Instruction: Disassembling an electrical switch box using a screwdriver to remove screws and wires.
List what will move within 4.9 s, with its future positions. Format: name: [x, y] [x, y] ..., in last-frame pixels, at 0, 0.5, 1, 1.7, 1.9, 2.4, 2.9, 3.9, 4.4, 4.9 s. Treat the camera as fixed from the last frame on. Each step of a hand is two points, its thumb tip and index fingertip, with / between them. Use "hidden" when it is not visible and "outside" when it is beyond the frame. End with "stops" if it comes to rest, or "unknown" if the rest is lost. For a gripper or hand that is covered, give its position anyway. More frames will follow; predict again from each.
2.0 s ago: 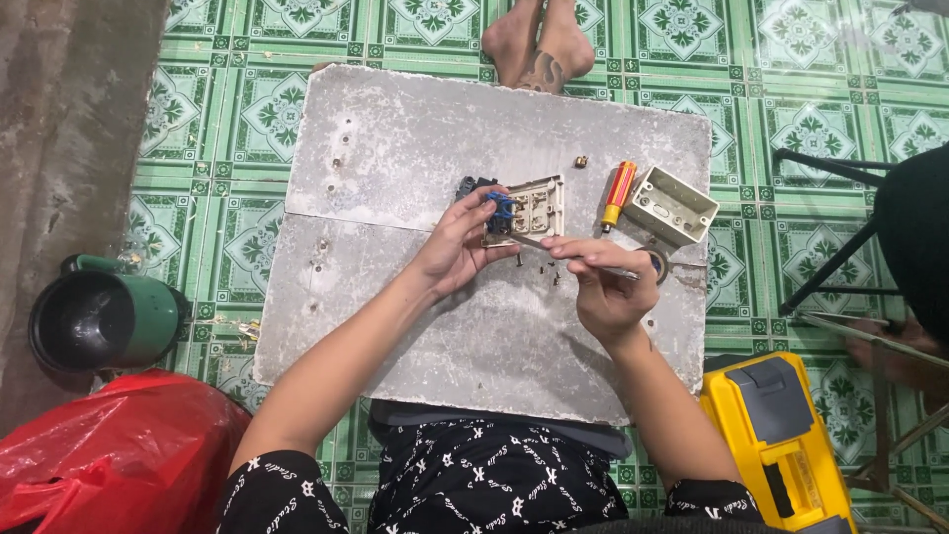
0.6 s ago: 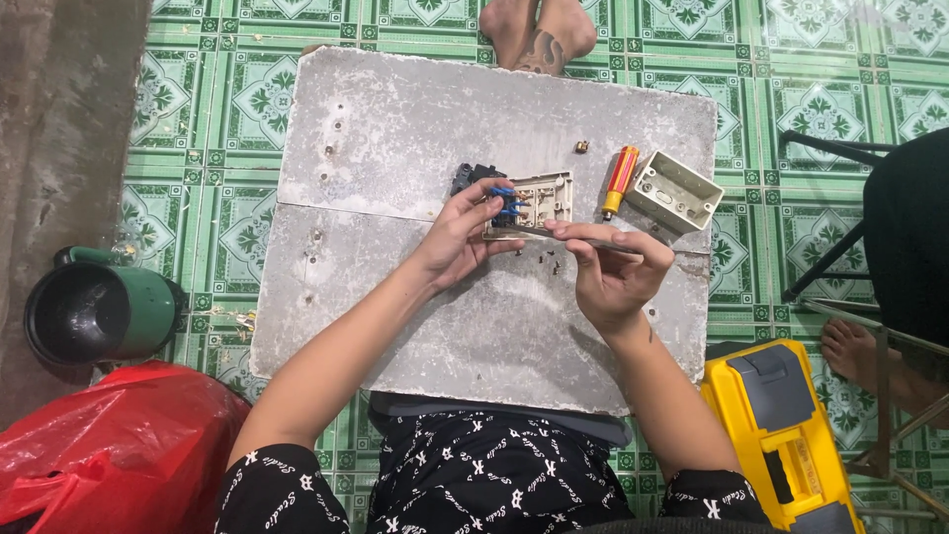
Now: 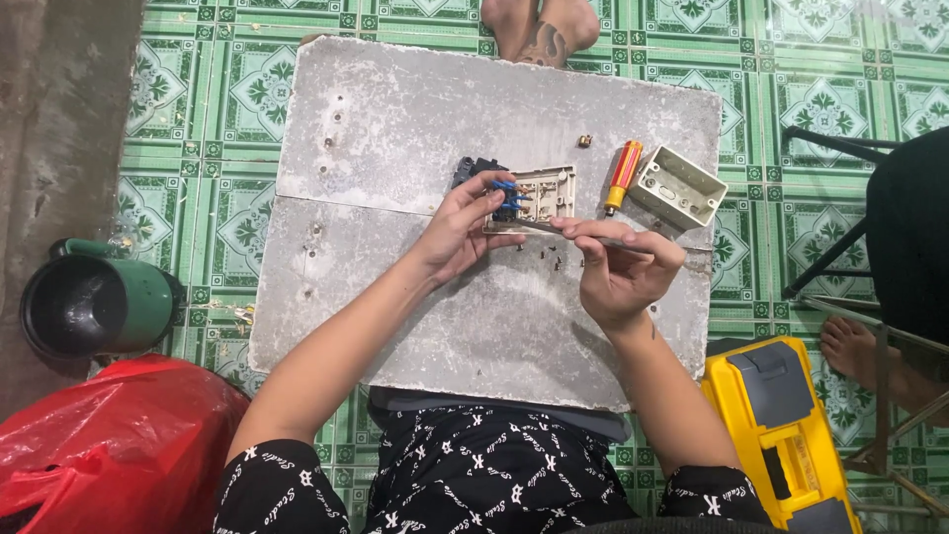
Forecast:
beige switch plate with blue wires: [532, 199] [533, 200] [531, 199] [520, 183] [528, 193] [524, 190] [487, 153] [494, 157] [497, 163] [501, 167]
thin metal screwdriver shaft: [581, 237] [565, 245] [575, 241] [588, 239] [595, 240] [588, 239] [627, 246] [593, 250] [593, 246] [586, 246]
left hand: [501, 196]/[512, 180] [502, 195]/[512, 179] [501, 196]/[511, 180] [511, 210]/[514, 187] [521, 227]/[527, 206] [517, 220]/[530, 206] [484, 177]/[483, 155] [464, 158]/[467, 143] [471, 162]/[475, 145] [474, 166]/[479, 151]
right hand: [586, 240]/[624, 242] [565, 256]/[601, 255] [570, 249]/[605, 254] [591, 242]/[627, 237] [587, 241]/[624, 232] [584, 240]/[616, 228] [612, 235]/[606, 243] [549, 264]/[548, 252] [545, 262]/[550, 246] [540, 261]/[542, 244]

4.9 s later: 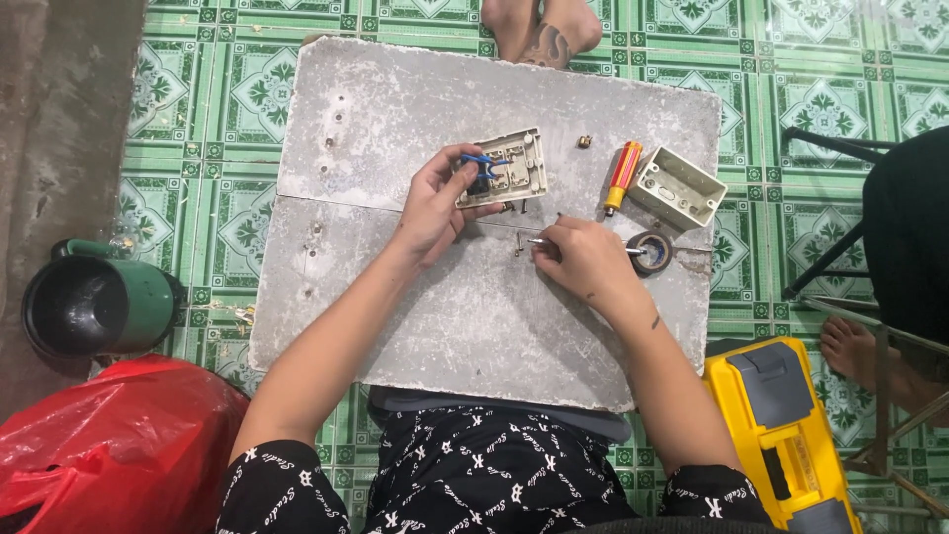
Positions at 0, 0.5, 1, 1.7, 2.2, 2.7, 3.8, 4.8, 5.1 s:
beige switch plate with blue wires: [503, 168] [517, 185] [532, 197] [540, 200] [539, 200] [539, 199] [537, 202] [526, 190] [526, 187]
thin metal screwdriver shaft: [587, 246] [568, 254] [554, 260] [542, 254] [543, 251] [543, 248] hidden hidden hidden
left hand: [476, 166]/[481, 152] [494, 181]/[501, 167] [510, 193]/[516, 177] [518, 199]/[526, 183] [519, 199]/[525, 183] [517, 198]/[525, 183] [522, 203]/[526, 185] [496, 183]/[507, 171] [496, 184]/[503, 171]
right hand: [542, 261]/[544, 244] [537, 242]/[535, 241] [535, 231]/[527, 233] [523, 234]/[519, 231] [521, 230]/[530, 241] [523, 227]/[518, 223] [529, 231]/[534, 238] [603, 213]/[605, 206] [584, 217]/[576, 208]

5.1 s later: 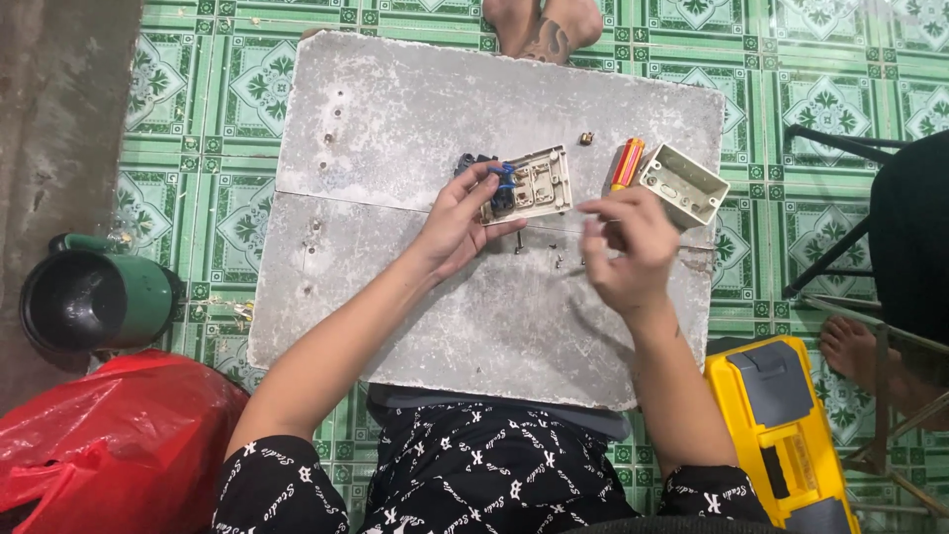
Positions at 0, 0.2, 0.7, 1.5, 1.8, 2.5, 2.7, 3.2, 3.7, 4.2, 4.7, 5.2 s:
left hand: [498, 181]/[505, 169] [504, 186]/[511, 173] [520, 195]/[526, 178] [518, 182]/[521, 166] [508, 180]/[512, 165] [505, 182]/[507, 167] [509, 179]/[511, 163] [504, 181]/[506, 165] [501, 181]/[505, 164] [501, 180]/[504, 163] [511, 186]/[512, 169] [503, 183]/[506, 164]
right hand: [587, 216]/[579, 206] [532, 240]/[525, 226] [507, 260]/[504, 242] [507, 245]/[504, 221] [511, 246]/[508, 217] [505, 245]/[509, 218] [500, 246]/[506, 217] [498, 247]/[501, 213] [496, 238]/[497, 213] [495, 245]/[494, 215] [503, 243]/[504, 217] [498, 235]/[500, 213]

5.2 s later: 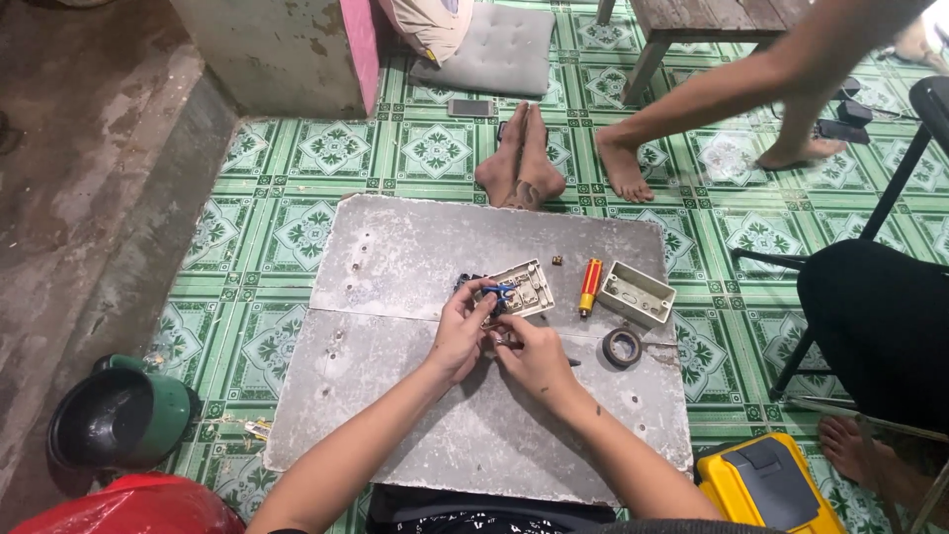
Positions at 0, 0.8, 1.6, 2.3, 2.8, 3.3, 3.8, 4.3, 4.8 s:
left hand: [493, 297]/[495, 283] [503, 302]/[501, 290] [495, 297]/[494, 287] [482, 288]/[484, 280] [481, 290]/[483, 281] [490, 296]/[487, 281] [500, 303]/[497, 287] [506, 305]/[503, 290] [510, 309]/[507, 292]
right hand: [492, 341]/[493, 322] [495, 336]/[500, 330] [492, 337]/[491, 329] [502, 351]/[502, 344] [510, 331]/[504, 326] [508, 327]/[504, 326] [517, 322]/[510, 323] [513, 323]/[521, 331] [518, 330]/[524, 337]

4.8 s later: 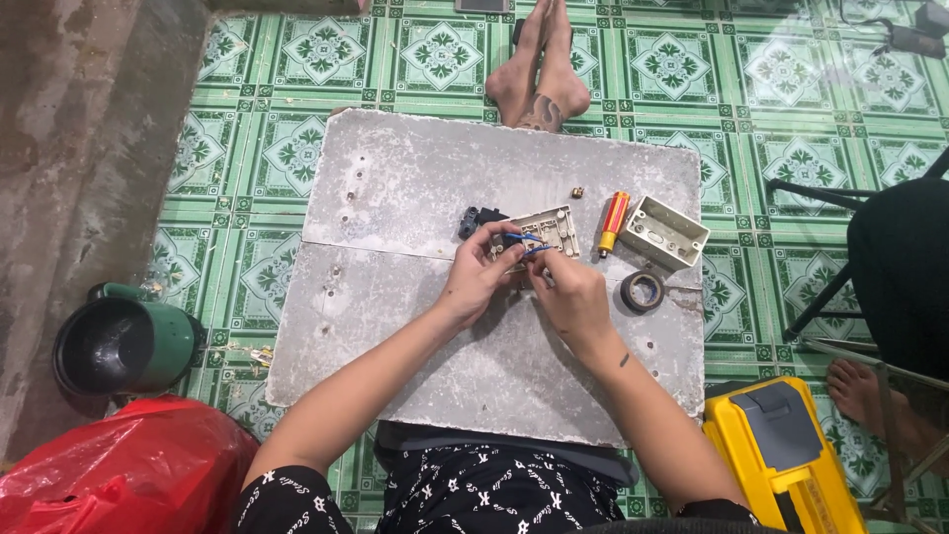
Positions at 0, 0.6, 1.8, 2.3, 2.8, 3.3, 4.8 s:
beige switch plate with blue wires: [540, 237] [538, 237] [534, 235] [533, 235] [526, 230] [523, 229] [508, 219]
thin metal screwdriver shaft: hidden hidden hidden hidden [563, 294] [594, 273] [544, 220]
left hand: [523, 247]/[520, 228] [519, 246]/[516, 227] [518, 246]/[517, 228] [515, 241]/[514, 225] [500, 236]/[501, 219] [494, 235]/[497, 218] [477, 226]/[483, 210]
right hand: [530, 269]/[536, 277] [534, 270]/[539, 279] [524, 267]/[532, 279] [520, 270]/[527, 282] [525, 269]/[540, 283] [622, 261]/[615, 242] [526, 223]/[546, 224]

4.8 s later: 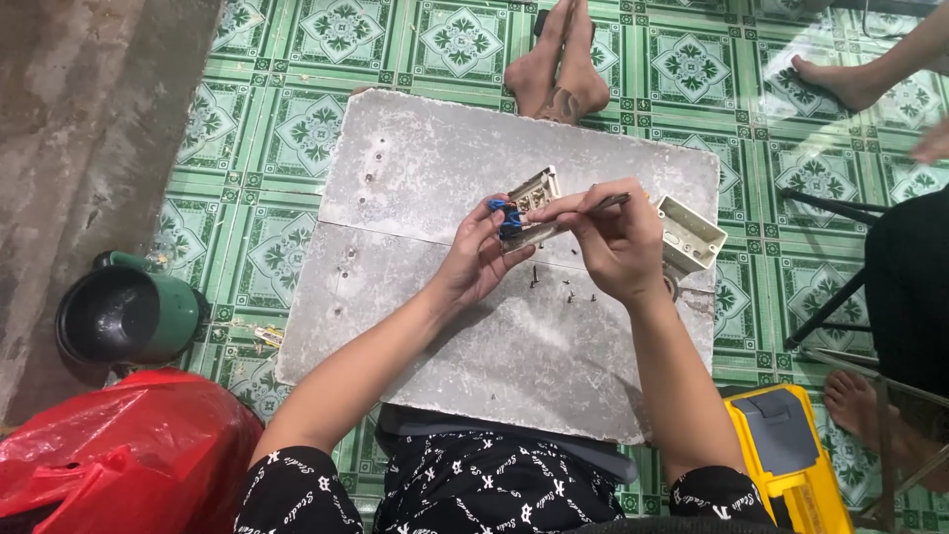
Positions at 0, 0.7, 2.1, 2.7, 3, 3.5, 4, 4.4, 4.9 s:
right hand: [559, 212]/[580, 214] [552, 209]/[577, 212] [557, 205]/[584, 205] [555, 205]/[602, 177] [563, 207]/[603, 185] [579, 202]/[621, 168] [592, 194]/[606, 170] [577, 202]/[604, 178] [590, 198]/[597, 178]

